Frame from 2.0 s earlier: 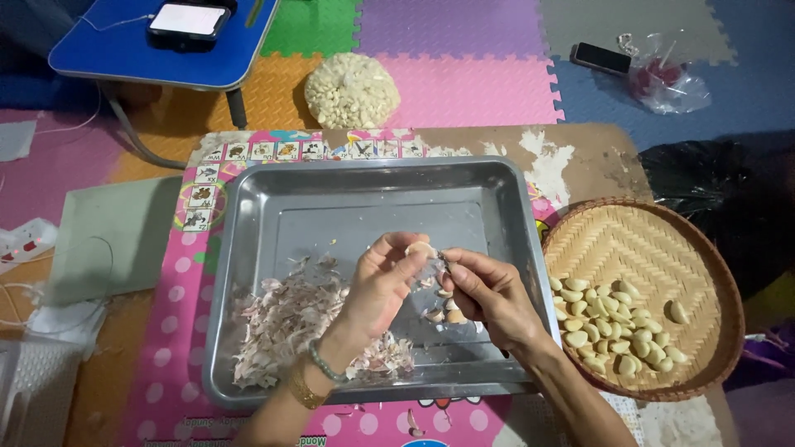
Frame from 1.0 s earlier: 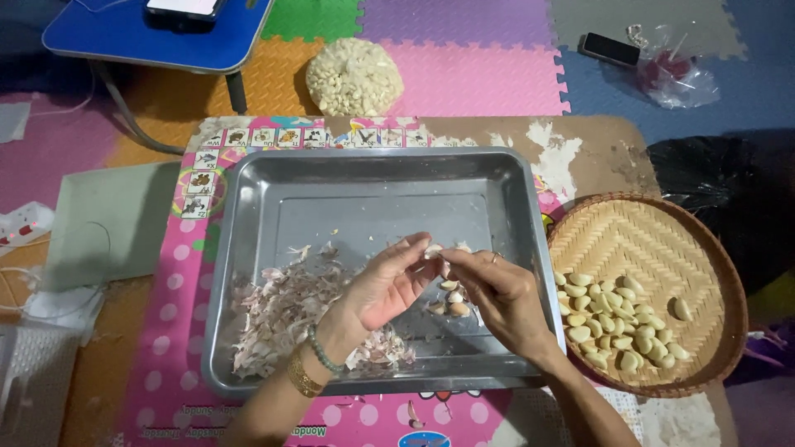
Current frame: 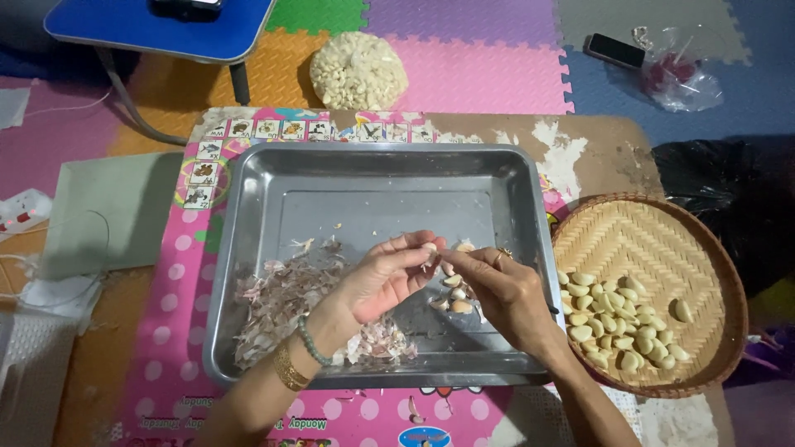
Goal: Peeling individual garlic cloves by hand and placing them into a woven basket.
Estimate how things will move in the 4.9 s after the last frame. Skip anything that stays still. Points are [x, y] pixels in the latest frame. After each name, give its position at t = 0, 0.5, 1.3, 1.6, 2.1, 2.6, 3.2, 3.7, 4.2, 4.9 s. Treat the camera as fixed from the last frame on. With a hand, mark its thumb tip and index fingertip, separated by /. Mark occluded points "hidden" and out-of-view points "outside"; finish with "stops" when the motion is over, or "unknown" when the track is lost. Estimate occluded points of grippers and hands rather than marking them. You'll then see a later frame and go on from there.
garlic clove: [430, 252] [428, 259] [431, 260] [421, 245] [424, 244] [429, 244] [431, 250] [435, 267] [436, 269] [427, 264]
left hand: [429, 248]/[431, 236] [427, 256]/[434, 239] [423, 255]/[433, 239] [412, 244]/[417, 224] [412, 246]/[420, 225] [418, 247]/[428, 223] [422, 250]/[434, 224] [427, 266]/[442, 243] [431, 274]/[440, 249] [425, 271]/[428, 248]
right hand: [467, 270]/[443, 258] [483, 253]/[466, 238] [490, 243]/[475, 224] [460, 267]/[459, 249] [447, 275]/[433, 254] [463, 270]/[437, 250] [461, 271]/[444, 250] [480, 255]/[465, 232] [485, 252]/[470, 227] [449, 275]/[440, 245]

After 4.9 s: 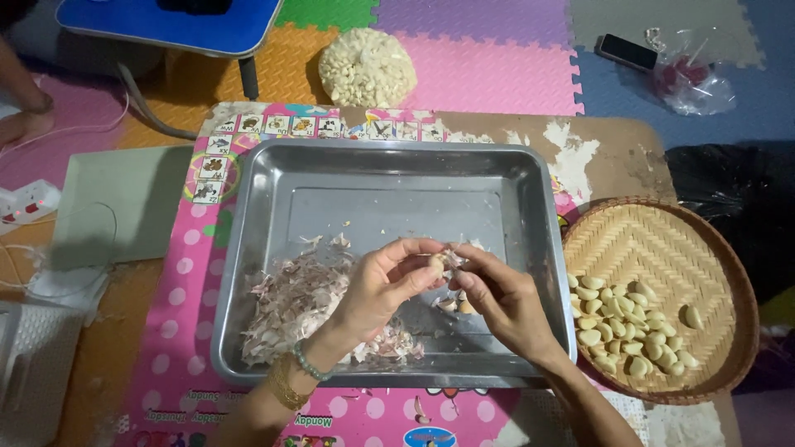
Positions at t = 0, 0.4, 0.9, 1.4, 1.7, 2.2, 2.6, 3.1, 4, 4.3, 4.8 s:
right hand: [461, 274]/[452, 244] [464, 274]/[447, 254] [480, 260]/[470, 242] [466, 274]/[452, 250] stops

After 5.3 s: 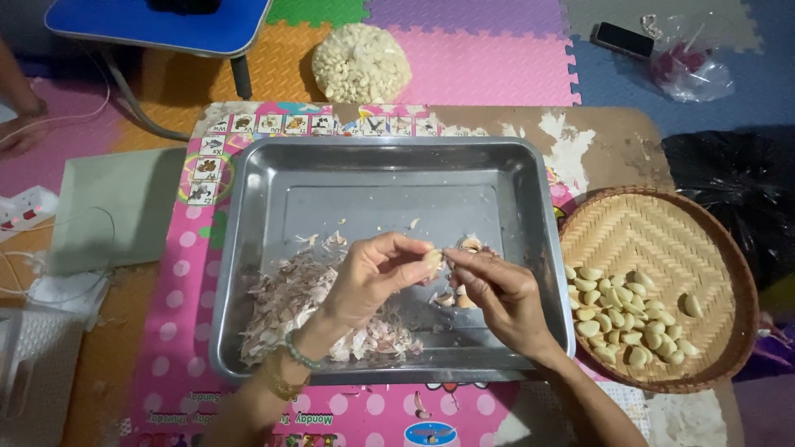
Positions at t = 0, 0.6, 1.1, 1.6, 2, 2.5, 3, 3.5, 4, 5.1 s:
garlic clove: [432, 260] [442, 252] [433, 252] [422, 244] [424, 250] [429, 253] [429, 254] [433, 262] [435, 259] [429, 255]
small dark-handled knife: hidden [470, 279] [479, 300] [474, 281] hidden hidden hidden hidden hidden hidden
left hand: [428, 266]/[430, 249] [435, 263]/[439, 249] [426, 255]/[434, 238] [413, 245]/[421, 231] [412, 249]/[418, 237] [420, 250]/[426, 241] [422, 249]/[427, 242] [423, 257]/[430, 247] [426, 259]/[433, 243] [427, 258]/[425, 232]
right hand: [462, 273]/[446, 252] [472, 263]/[456, 246] [471, 264]/[455, 246] [473, 261]/[459, 244] [458, 279]/[449, 244] [454, 279]/[439, 256] [456, 275]/[437, 254] stops

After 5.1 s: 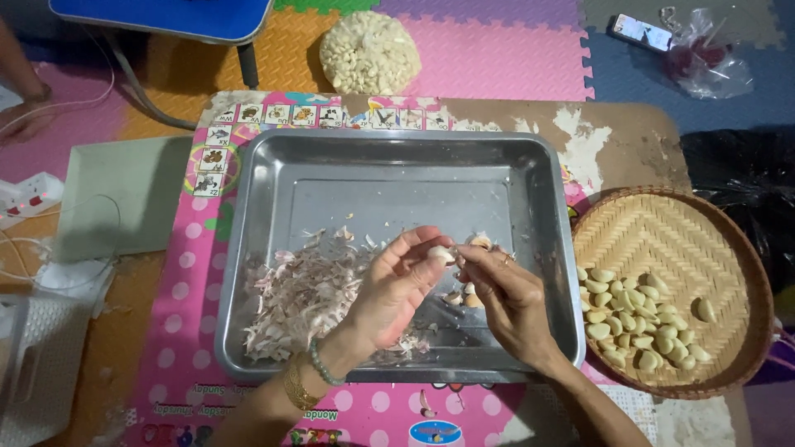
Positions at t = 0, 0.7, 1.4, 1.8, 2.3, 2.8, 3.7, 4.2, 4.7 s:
garlic clove: [441, 255] [435, 266] [424, 253] [437, 252] [442, 256] [440, 257] [434, 264] [433, 276] [419, 272]
left hand: [439, 257]/[437, 230] [435, 270]/[443, 240] [416, 252]/[428, 231] [426, 254]/[436, 230] [430, 262]/[443, 239] [430, 264]/[441, 240] [427, 269]/[441, 245] [429, 280]/[437, 255] [412, 282]/[424, 253]
right hand: [471, 271]/[454, 249] [491, 255]/[476, 230] [471, 275]/[461, 257] [463, 288]/[454, 259] [459, 291]/[448, 264] [461, 289]/[449, 265] [465, 288]/[453, 261] [466, 292]/[455, 265] [483, 279]/[475, 249]

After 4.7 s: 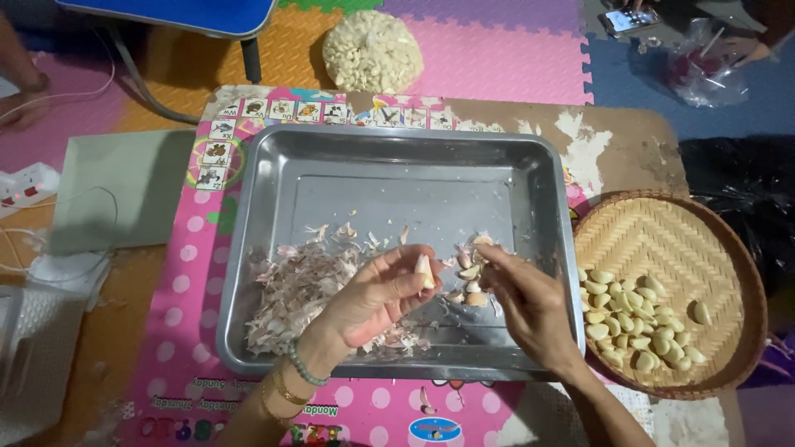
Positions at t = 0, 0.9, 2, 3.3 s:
right hand: [487, 280]/[480, 250] [457, 308]/[443, 280] [496, 276]/[482, 251] [456, 306]/[443, 278]

